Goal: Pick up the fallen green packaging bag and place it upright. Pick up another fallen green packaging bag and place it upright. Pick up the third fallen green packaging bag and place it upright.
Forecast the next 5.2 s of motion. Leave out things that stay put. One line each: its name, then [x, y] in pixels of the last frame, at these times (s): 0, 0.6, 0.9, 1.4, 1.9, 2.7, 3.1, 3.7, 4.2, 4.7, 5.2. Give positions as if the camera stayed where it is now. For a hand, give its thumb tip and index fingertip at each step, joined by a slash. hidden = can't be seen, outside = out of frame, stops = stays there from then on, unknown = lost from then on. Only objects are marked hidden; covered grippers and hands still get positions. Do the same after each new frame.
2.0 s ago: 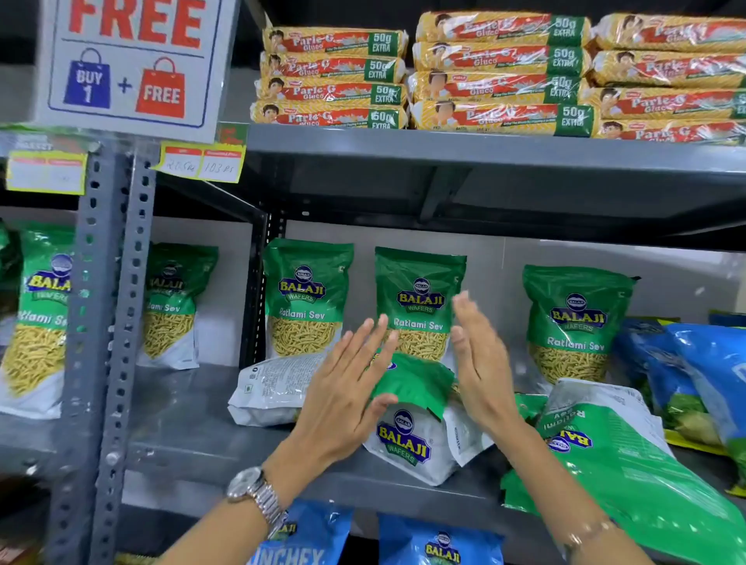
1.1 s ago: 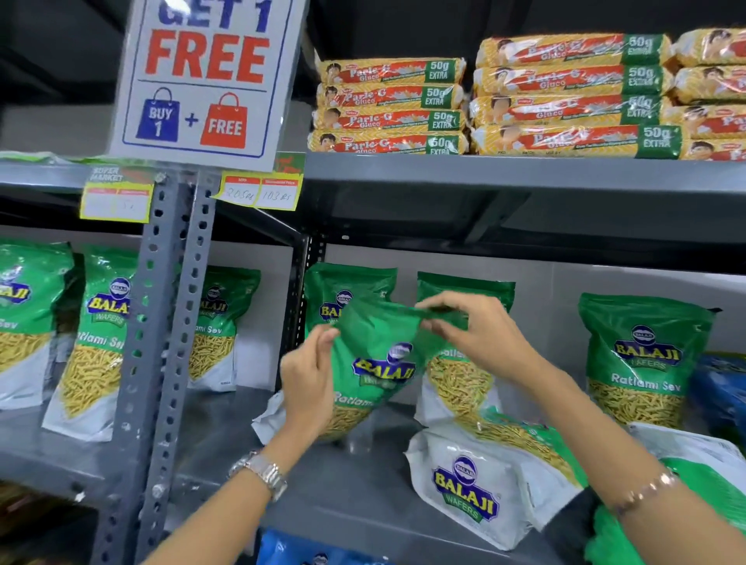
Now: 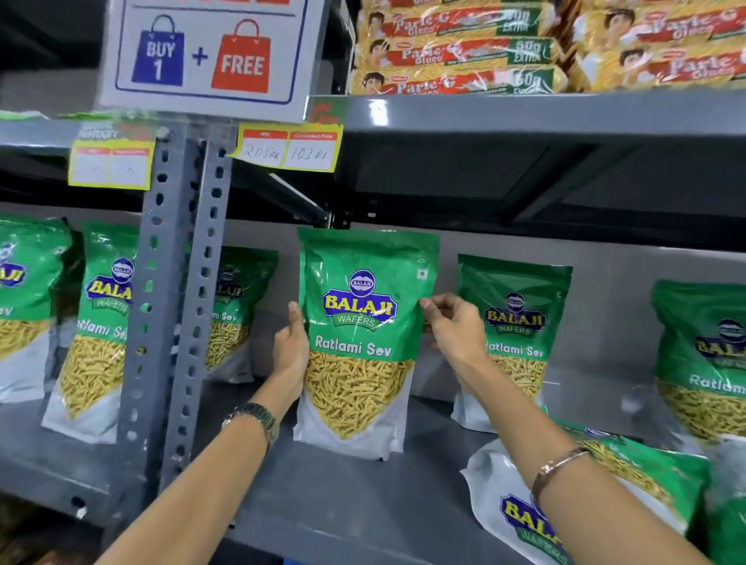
green Balaji Ratlami Sev bag: [360, 344] [357, 344] [352, 351] [333, 347] stops
green Balaji Ratlami Sev bag: [594, 489] [594, 489] [594, 489] [594, 489] [578, 494] [563, 383] [564, 381] [564, 380] [580, 392] [588, 401] [587, 403]
left hand: [292, 301]/[313, 325] [311, 343]/[316, 362] [302, 363]/[307, 372] [361, 397]/[303, 341] [551, 423]/[508, 430] [540, 460]/[488, 408] [495, 251]/[500, 262] [527, 342]/[500, 349] [573, 435]/[525, 402] [590, 451]/[526, 407] outside
right hand: [419, 296]/[418, 305] [361, 376]/[389, 348] [365, 391]/[397, 353] [486, 376]/[521, 334] [604, 450]/[664, 469] [583, 421]/[627, 340] [632, 365]/[620, 366] [596, 432]/[599, 419] [619, 458]/[634, 450] [645, 472]/[660, 443] outside

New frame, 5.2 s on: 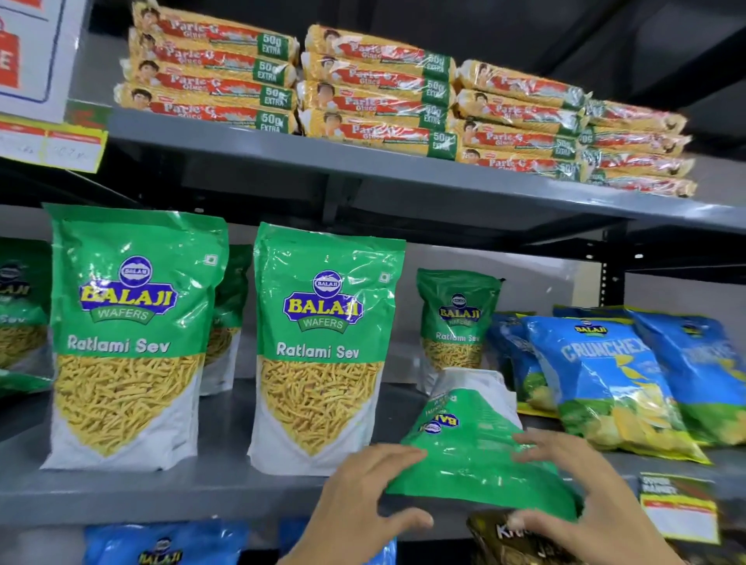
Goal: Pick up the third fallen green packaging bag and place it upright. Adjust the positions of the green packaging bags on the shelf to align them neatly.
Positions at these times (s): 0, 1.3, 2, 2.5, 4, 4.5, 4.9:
green Balaji Ratlami Sev bag: [478, 443] [474, 341] [472, 345] [485, 351] [505, 355] stops
left hand: [440, 524]/[438, 459] [423, 321]/[435, 337] [473, 367]/[446, 356] [489, 390]/[447, 361] [298, 398]/[250, 363] [309, 434]/[279, 378] [305, 436]/[271, 374]
right hand: [509, 526]/[506, 468] [525, 334]/[519, 338] [495, 382]/[491, 370] [510, 398]/[503, 384] [323, 414]/[357, 374] [338, 422]/[355, 382] [339, 412]/[369, 377]

